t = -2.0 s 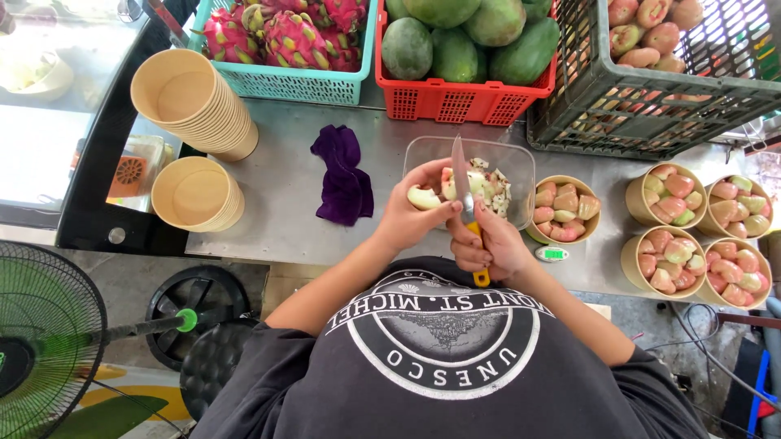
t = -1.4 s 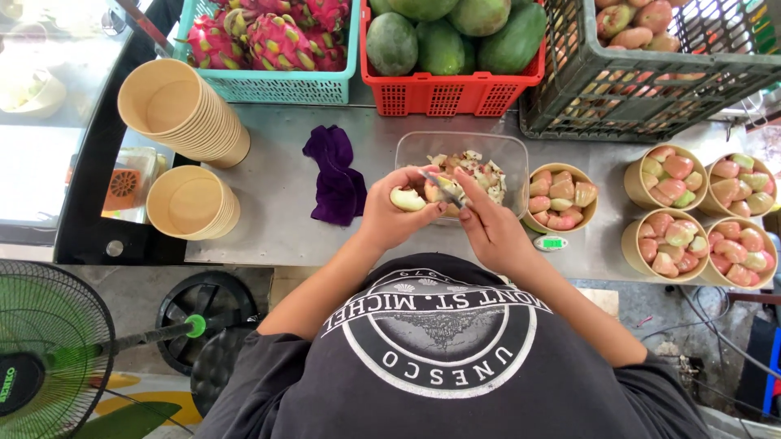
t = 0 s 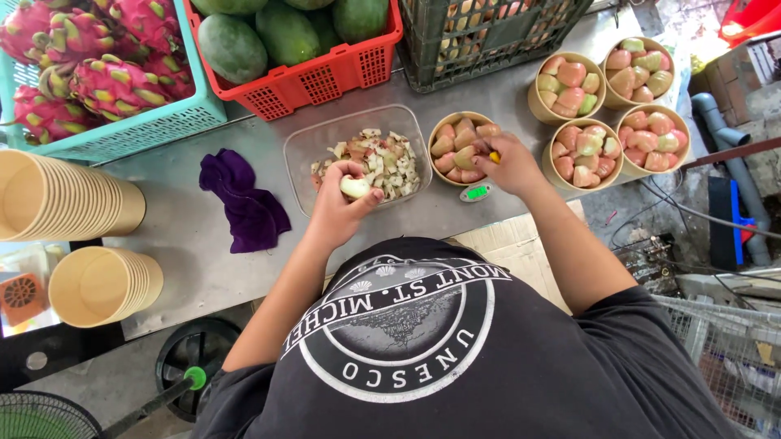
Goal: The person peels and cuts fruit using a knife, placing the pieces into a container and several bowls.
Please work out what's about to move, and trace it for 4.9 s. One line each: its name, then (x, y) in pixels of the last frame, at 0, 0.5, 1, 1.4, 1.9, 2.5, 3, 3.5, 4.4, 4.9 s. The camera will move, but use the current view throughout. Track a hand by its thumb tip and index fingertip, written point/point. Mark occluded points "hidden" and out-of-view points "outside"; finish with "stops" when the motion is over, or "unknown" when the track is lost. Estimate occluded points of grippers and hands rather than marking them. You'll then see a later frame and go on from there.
yellow-handled knife: (491, 155) (472, 150) (467, 102) (469, 112) (482, 104) (386, 191) (395, 171) (377, 182) (549, 107) (556, 119)
pale rose apple piece: (355, 187) (366, 185) (361, 194) (349, 196) (348, 189) (353, 167) (358, 178) (351, 184) hidden hidden
greenish rose apple piece: hidden hidden hidden hidden (444, 127) (444, 127) (444, 127) (444, 127) (522, 114) (534, 125)
left hand: (381, 191)/(360, 172) (356, 191)/(372, 168) (356, 196)/(368, 173) (345, 196)/(357, 173) (345, 193)/(353, 167) (365, 188)/(341, 139) (365, 196)/(350, 152) (355, 201)/(334, 160) (487, 151)/(477, 132) (482, 149)/(470, 143)
right hand: (477, 160)/(481, 144) (461, 166)/(465, 146) (456, 123)/(462, 109) (462, 132)/(463, 116) (464, 111)/(465, 107) (397, 196)/(376, 153) (391, 163)/(373, 135) (354, 197)/(351, 164) (532, 115)/(528, 107) (540, 126)/(534, 119)

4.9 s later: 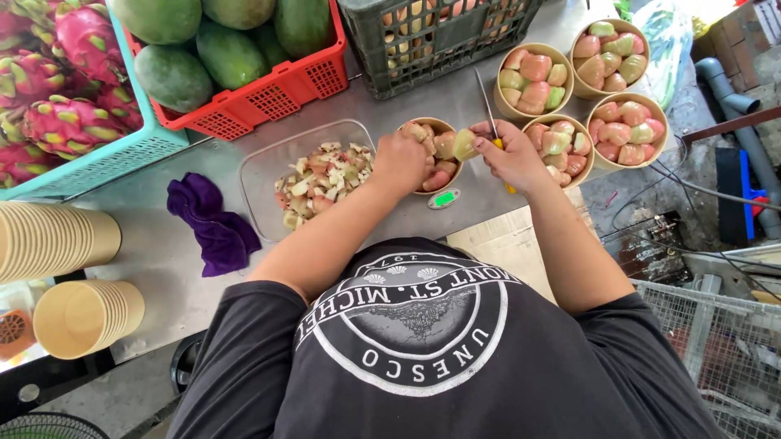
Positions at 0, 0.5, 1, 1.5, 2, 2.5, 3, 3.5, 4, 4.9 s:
yellow-handled knife: (494, 132) (486, 138) (489, 141) (469, 144) (428, 142) (467, 139) (505, 145) (490, 174) (447, 182) (331, 235)
greenish rose apple piece: (464, 144) (456, 150) (458, 151) (444, 155) (413, 151) hidden hidden hidden hidden hidden
pink and white rose apple piece: hidden hidden hidden hidden hidden hidden (322, 215) (322, 215) (329, 214) (315, 199)
left hand: (428, 165)/(416, 160) (436, 166)/(416, 155) (426, 158)/(416, 158) (413, 161)/(411, 150) (392, 140)/(398, 128) (402, 153)/(406, 127) (373, 146)/(371, 121) (221, 213)/(220, 204) (305, 229)/(314, 209) (253, 197)/(279, 175)
right hand: (477, 141)/(473, 133) (468, 147)/(464, 140) (471, 147)/(467, 141) (452, 153)/(452, 143) (420, 155)/(426, 140) (451, 150)/(454, 138) (481, 143)/(482, 136) (468, 180)/(469, 170) (425, 186)/(424, 178) (335, 238)/(316, 189)

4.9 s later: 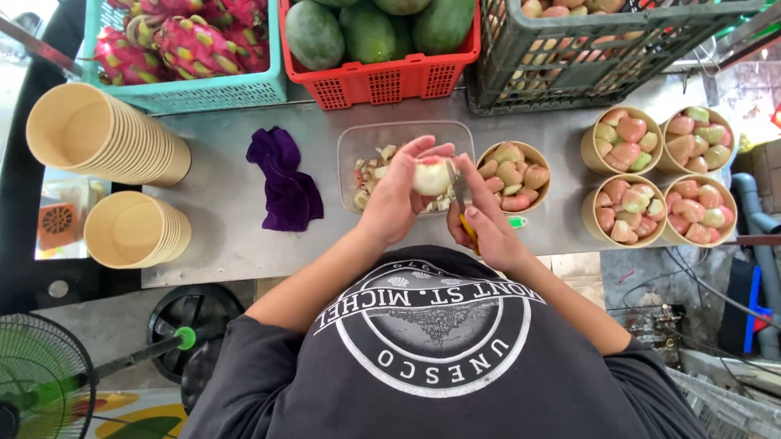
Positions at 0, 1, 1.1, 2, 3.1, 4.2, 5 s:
yellow-handled knife: (463, 210) (446, 189) (455, 196) (448, 198) (450, 161) (560, 200) (518, 177)
pink and white rose apple piece: (432, 176) (429, 178) (415, 176) (412, 182) (407, 162) hidden hidden
left hand: (407, 152)/(432, 141) (415, 173)/(431, 148) (402, 173)/(421, 147) (423, 199)/(441, 150) (395, 167)/(402, 148) (521, 184)/(526, 175) (507, 204)/(522, 190)
right hand: (469, 214)/(460, 164) (446, 188)/(448, 142) (460, 186)/(449, 150) (456, 182)/(438, 208) (456, 155)/(439, 145) (543, 200)/(554, 188) (492, 191)/(506, 179)

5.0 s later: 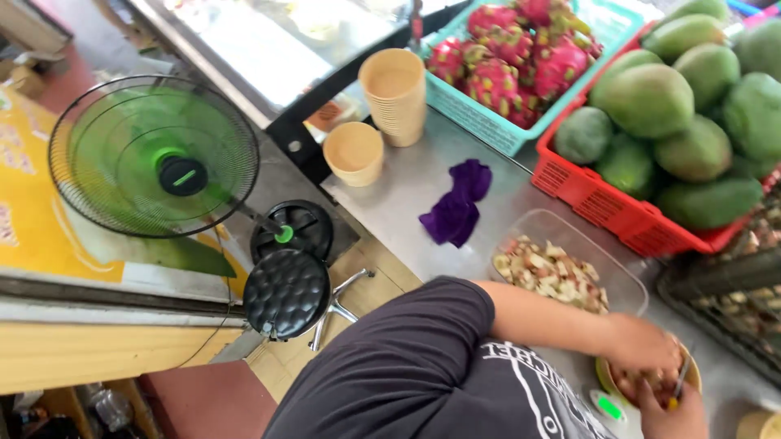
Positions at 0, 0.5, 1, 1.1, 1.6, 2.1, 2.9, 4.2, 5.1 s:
yellow-handled knife: (677, 393) (641, 343) (597, 282) (591, 278) (619, 285) (628, 366) outside outside (590, 363)
clear plastic tub of scraps: (569, 268) (569, 268) (569, 268) (569, 268) (569, 268) (569, 268) (569, 268) (569, 268) (566, 285)
pink and white rose apple piece: hidden (621, 277) (603, 246) (601, 243) (600, 248) (629, 341) outside hidden hidden
left hand: (646, 399)/(675, 404) (633, 264)/(654, 265) (588, 245)/(609, 216) (586, 246)/(608, 217) (585, 238)/(613, 224) (623, 339)/(641, 265) outside/(752, 411) (673, 336)/(696, 287) (506, 267)/(512, 243)

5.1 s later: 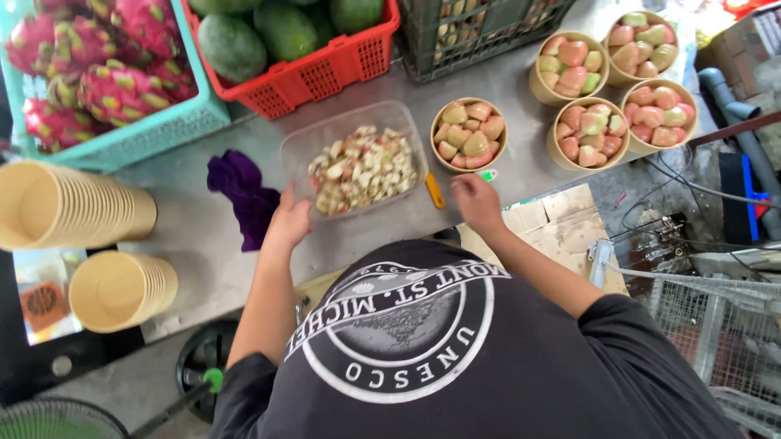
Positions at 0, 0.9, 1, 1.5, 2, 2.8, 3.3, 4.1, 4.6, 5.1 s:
paper bowl of cut rose apples: (469, 134) (463, 136) (444, 162) (352, 213) (326, 239) (409, 210) (481, 173) (527, 161) (491, 173) (485, 171)
paper bowl of cut rose apples: (589, 134) (589, 134) (589, 134) (589, 134) (589, 134) (589, 134) (571, 150) (522, 149) (477, 164) (473, 164)
paper bowl of cut rose apples: (659, 116) (659, 116) (659, 116) (659, 116) (659, 116) (659, 116) (659, 116) (659, 116) (635, 125) (666, 130)
clear plastic tub of scraps: (354, 160) (347, 177) stops
left hand: (308, 202)/(292, 181) (400, 186)/(391, 161) (395, 190)/(400, 169) (298, 271)/(294, 217) (271, 285)/(298, 240) (375, 230)/(403, 209) (474, 187)/(481, 166) (507, 145)/(528, 146) (497, 155)/(510, 151) (492, 153)/(502, 149)
right hand: (464, 184)/(465, 175) (492, 159)/(493, 172) (480, 165)/(475, 186) (396, 207)/(398, 217) (424, 197)/(404, 203) (610, 174)/(578, 189) (613, 171)/(592, 170) (640, 138)/(615, 140) (675, 140)/(659, 143) (706, 151)/(683, 151)

